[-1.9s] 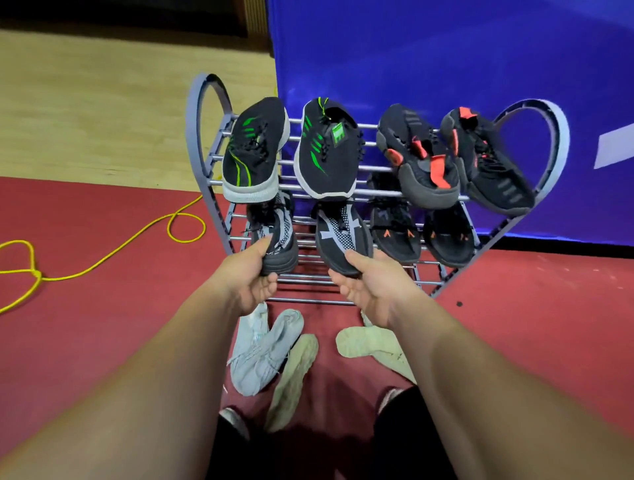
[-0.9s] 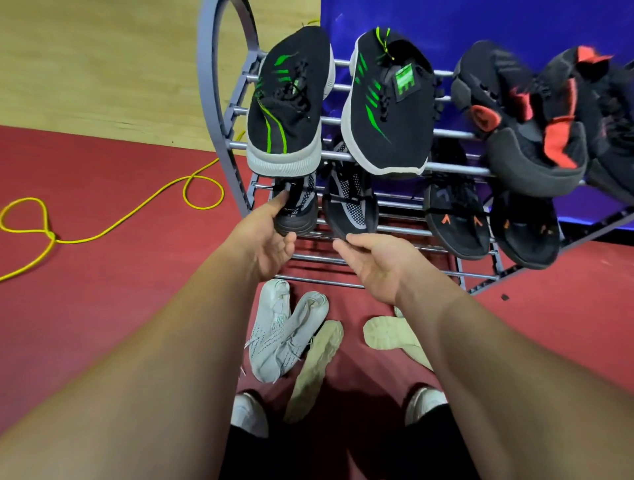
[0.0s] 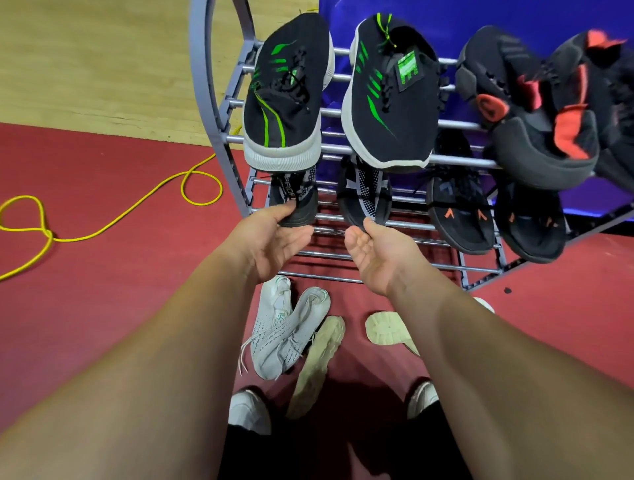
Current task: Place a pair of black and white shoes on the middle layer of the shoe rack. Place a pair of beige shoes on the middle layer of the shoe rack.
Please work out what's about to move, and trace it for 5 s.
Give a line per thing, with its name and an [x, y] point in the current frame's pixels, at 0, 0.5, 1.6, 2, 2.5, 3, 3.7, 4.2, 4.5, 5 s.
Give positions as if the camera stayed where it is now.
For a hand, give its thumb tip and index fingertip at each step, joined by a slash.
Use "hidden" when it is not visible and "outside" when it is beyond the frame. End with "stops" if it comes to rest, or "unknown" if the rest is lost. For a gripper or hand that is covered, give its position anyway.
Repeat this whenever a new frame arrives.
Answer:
black and white sneaker: [294, 193] [301, 181] [301, 181] [301, 181] [301, 181] hidden hidden hidden hidden hidden
black and white sneaker: [365, 190] [371, 176] [371, 176] [371, 176] [371, 176] [371, 176] hidden hidden hidden hidden
beige sneaker with colorful stripes: [388, 329] [388, 329] [388, 329] [388, 329] [388, 329] [388, 329] [388, 329] [388, 329] [406, 325] [429, 340]
left hand: [299, 203]/[309, 218] [296, 197]/[301, 215] outside outside outside/[577, 336] [546, 377]/[524, 355] [504, 342]/[488, 337] [470, 317]/[465, 303] [449, 327]/[435, 303] [445, 347]/[447, 331]
right hand: [360, 221]/[354, 222] [343, 236]/[343, 248] outside outside outside outside [567, 371]/[570, 360] [497, 379]/[488, 361] [500, 374]/[492, 367] [517, 357]/[506, 368]

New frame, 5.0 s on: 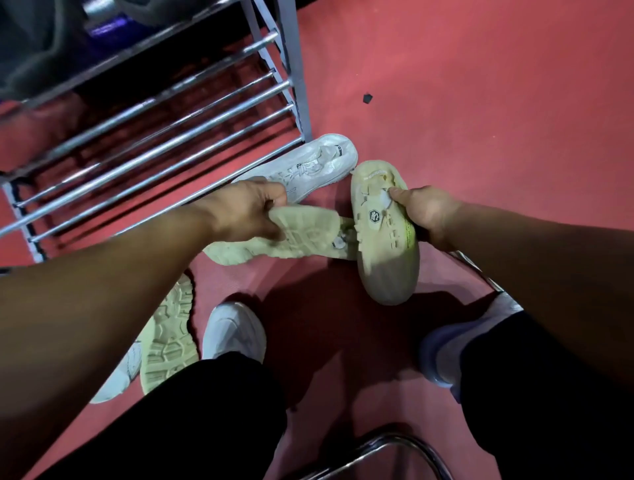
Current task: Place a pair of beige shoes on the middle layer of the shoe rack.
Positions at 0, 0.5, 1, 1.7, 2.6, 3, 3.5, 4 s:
beige sneaker with neon accent: [384, 232] [382, 215] [385, 206] [375, 240] [350, 189] [356, 190] [356, 189] [398, 197]
beige sneaker with neon accent: [337, 240] [337, 240] [337, 240] [296, 230] [289, 199] [291, 200] [285, 198] [125, 243]
beige sneaker with colorful stripes: [275, 235] [282, 205] [258, 302] [250, 297] stops
left hand: [282, 239]/[273, 217] [270, 223]/[286, 213] [276, 323]/[276, 295] [266, 237]/[263, 228] [304, 224]/[300, 226] [305, 239]/[302, 244] [292, 253]/[299, 248] [176, 205]/[148, 255]
right hand: [388, 189]/[385, 208] [390, 170]/[387, 192] [407, 171]/[398, 189] [386, 198]/[380, 219] [350, 180]/[360, 179] [367, 232]/[367, 223] [365, 241]/[361, 232] [423, 176]/[414, 191]

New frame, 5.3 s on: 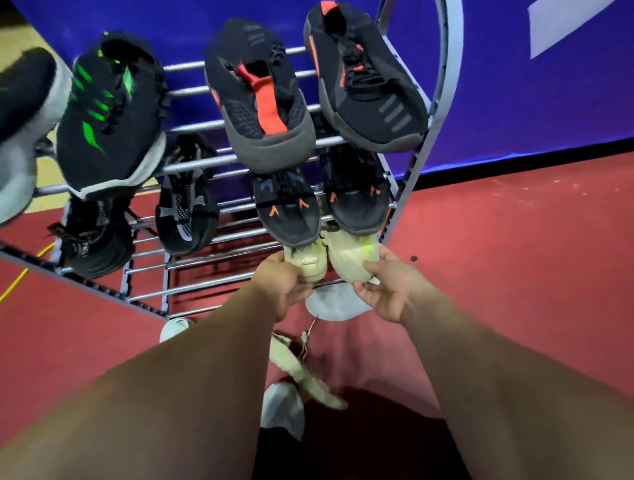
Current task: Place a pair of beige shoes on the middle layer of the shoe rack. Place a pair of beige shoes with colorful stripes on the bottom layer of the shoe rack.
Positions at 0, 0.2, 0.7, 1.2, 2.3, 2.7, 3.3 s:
beige sneaker with neon accent: [353, 252] [357, 249] [352, 240] stops
beige sneaker with neon accent: [306, 257] [300, 259] [296, 247] stops
left hand: [301, 274]/[303, 259] [307, 268]/[304, 272] [308, 271]/[306, 270] [267, 314]/[263, 317] outside [96, 408]/[113, 406] [208, 363]/[214, 363]
right hand: [361, 266]/[359, 245] [355, 269]/[355, 265] [358, 268]/[357, 264] [389, 325]/[387, 325] [283, 329]/[306, 334] [252, 334]/[258, 341] [251, 320]/[269, 332]

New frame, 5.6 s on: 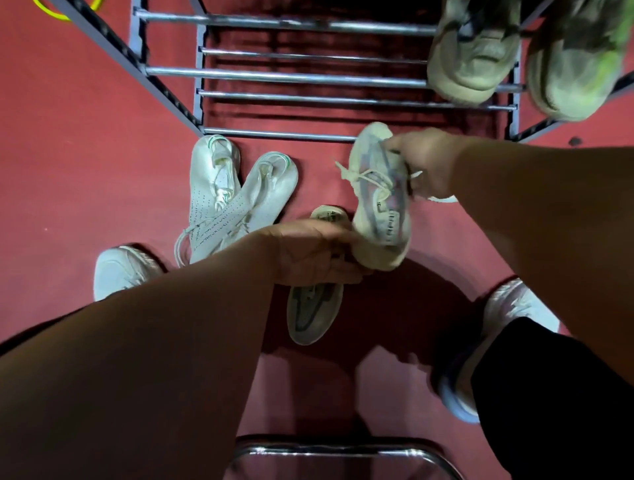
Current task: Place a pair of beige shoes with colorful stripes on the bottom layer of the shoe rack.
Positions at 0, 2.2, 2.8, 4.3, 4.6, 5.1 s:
beige sneaker with colorful stripes: [378, 196] [365, 201] [363, 204] [395, 117] [370, 83] [347, 45]
beige sneaker with colorful stripes: [317, 287] [307, 212] [294, 203] [109, 65] outside [113, 5]
left hand: [358, 246]/[373, 242] [306, 211]/[325, 234] [312, 247]/[303, 255] [87, 111]/[140, 152] [59, 77]/[107, 93] [139, 97]/[158, 114]
right hand: [383, 148]/[386, 161] [379, 225]/[387, 233] [363, 219]/[383, 245] [493, 23]/[438, 100] [454, 23]/[414, 71] [389, 22]/[367, 54]

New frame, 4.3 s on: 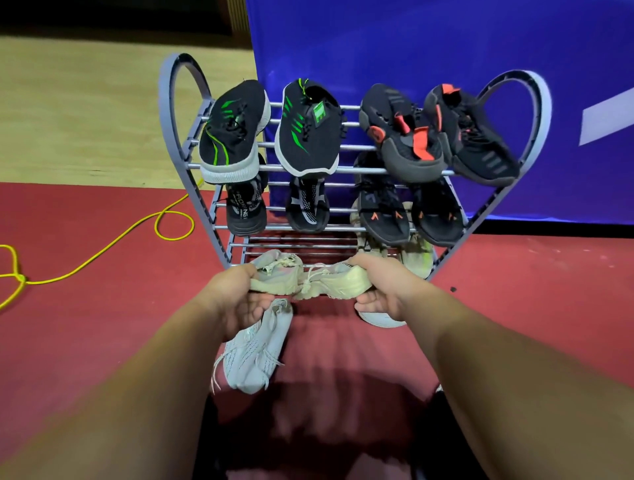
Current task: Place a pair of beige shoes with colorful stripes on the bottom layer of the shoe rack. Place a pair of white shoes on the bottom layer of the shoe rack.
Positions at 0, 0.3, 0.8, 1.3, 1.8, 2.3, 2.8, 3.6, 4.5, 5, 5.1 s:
beige sneaker with colorful stripes: [335, 280] [328, 271] [321, 259] [318, 252] [312, 257] [307, 252] stops
beige sneaker with colorful stripes: [276, 273] [267, 260] [258, 255] [251, 253] [245, 257] [252, 251] [257, 251] [270, 253] stops
left hand: [259, 282]/[270, 290] [252, 274]/[263, 278] [254, 278]/[260, 282] [255, 273]/[254, 269] [249, 278]/[253, 279] [254, 270]/[252, 265] [261, 271]/[264, 281] [264, 262]/[268, 265] [395, 283]/[357, 264] [486, 296]/[417, 255] [485, 305]/[409, 265]
right hand: [349, 262]/[344, 275] [345, 259]/[340, 268] [332, 254]/[326, 261] [318, 254]/[319, 252] [307, 270]/[308, 276] [307, 266]/[304, 269] [308, 268]/[305, 269] [308, 268]/[304, 269] [472, 317]/[476, 274] [629, 347]/[600, 259] [633, 349]/[604, 262]

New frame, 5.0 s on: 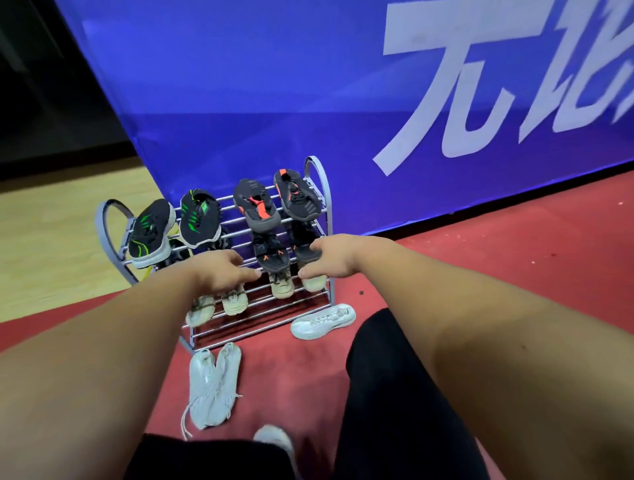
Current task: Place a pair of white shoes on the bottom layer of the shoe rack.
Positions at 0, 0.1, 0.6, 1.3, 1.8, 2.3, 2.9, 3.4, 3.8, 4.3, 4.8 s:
white sneaker: hidden hidden [408, 337] [408, 337] [426, 351] [406, 345] [379, 304] [379, 308] [376, 312] [371, 310] [345, 306]
white sneaker: [323, 322] [323, 322] [323, 322] [323, 322] [323, 322] [323, 322] [323, 322] [325, 319] [324, 320] [335, 323] [297, 336]
left hand: [261, 273]/[242, 267] [263, 277]/[242, 274] [285, 302]/[268, 299] [369, 321]/[362, 318] [375, 345]/[370, 344] [387, 340]/[384, 343] [373, 322]/[376, 328] [316, 333]/[316, 339] [306, 324]/[306, 325] [321, 339]/[319, 342] [289, 333]/[288, 337]
right hand: [300, 271]/[312, 243] [303, 272]/[315, 244] [352, 282]/[356, 265] [438, 328]/[446, 321] [410, 353]/[411, 347] [395, 347]/[391, 343] [388, 314]/[394, 327] [372, 329]/[373, 337] [373, 336]/[373, 341] [369, 331]/[369, 337] [353, 310]/[360, 317]

